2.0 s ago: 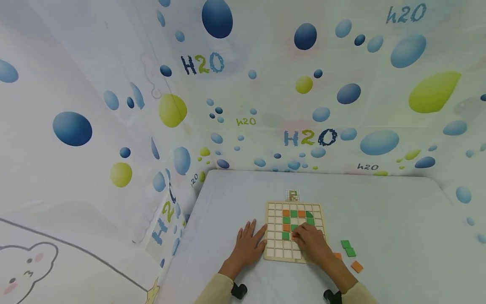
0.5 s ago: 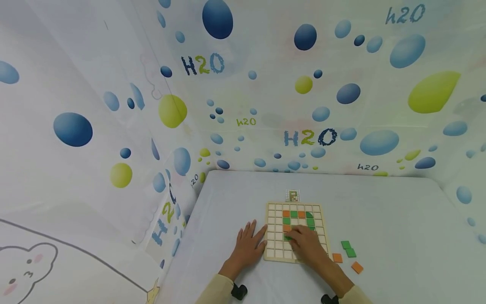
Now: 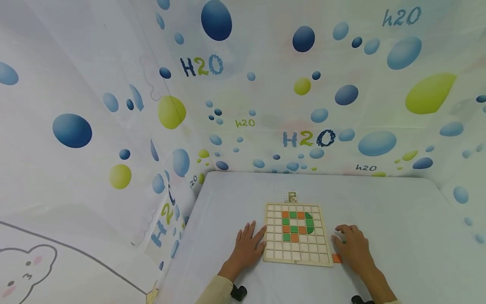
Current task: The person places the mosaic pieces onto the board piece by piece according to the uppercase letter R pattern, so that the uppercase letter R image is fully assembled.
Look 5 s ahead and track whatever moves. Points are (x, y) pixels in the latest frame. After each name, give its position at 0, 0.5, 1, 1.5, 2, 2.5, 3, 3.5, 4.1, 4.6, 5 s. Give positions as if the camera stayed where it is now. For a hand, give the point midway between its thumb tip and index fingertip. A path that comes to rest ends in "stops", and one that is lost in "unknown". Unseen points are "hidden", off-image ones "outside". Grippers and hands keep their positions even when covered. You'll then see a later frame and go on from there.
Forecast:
orange square tile: (336, 258) (336, 258) (336, 258) (336, 258) (336, 258) (336, 258) (338, 252) (334, 241) (308, 239) (286, 244) (286, 247)
right hand: (327, 235) (337, 239) (340, 240) (345, 244) (339, 251) (327, 260) (331, 252) (330, 241) (301, 238) (278, 247) (277, 248)

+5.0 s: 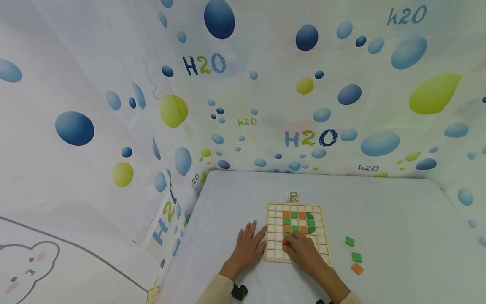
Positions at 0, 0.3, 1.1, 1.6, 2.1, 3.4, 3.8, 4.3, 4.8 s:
green square tile: (349, 241) (349, 241) (349, 241) (348, 240) (346, 240) (327, 236) (305, 242) (297, 248) (298, 247)
right hand: (277, 247) (277, 247) (282, 248) (325, 235) (340, 239) (319, 236) (296, 243) (288, 250) (288, 250)

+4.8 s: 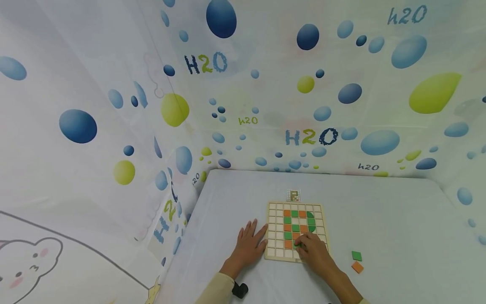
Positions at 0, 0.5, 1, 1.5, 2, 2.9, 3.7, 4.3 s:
right hand: (289, 249) (291, 244) (291, 244) (296, 240) (303, 242) (299, 244) (299, 246) (339, 243)

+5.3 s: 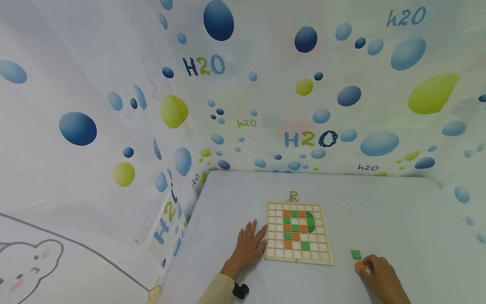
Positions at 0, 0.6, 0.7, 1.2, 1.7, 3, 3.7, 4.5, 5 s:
green square tile: (356, 254) (356, 254) (356, 254) (356, 254) (356, 254) (356, 254) (352, 238) (344, 239) (340, 240)
orange square tile: (360, 266) (346, 253) (344, 249) (332, 238) (301, 244) (288, 252) stops
right hand: (353, 267) (337, 253) (336, 249) (325, 236) (293, 244) (298, 247) (345, 241) (336, 241) (332, 241)

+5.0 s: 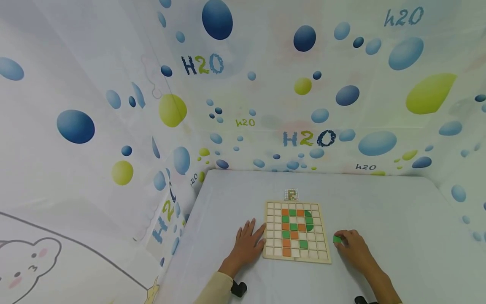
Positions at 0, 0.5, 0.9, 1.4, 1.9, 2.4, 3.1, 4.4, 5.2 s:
green square tile: (337, 240) (336, 240) (336, 240) (336, 240) (336, 240) (336, 240) (336, 240) (337, 241) (328, 225)
orange square tile: (286, 252) (286, 252) (286, 253) (286, 252) (288, 251) (319, 247) (313, 254) stops
right hand: (330, 240) (320, 237) (279, 253) (279, 254) (279, 251) (313, 244) (306, 254) (328, 241) (320, 226)

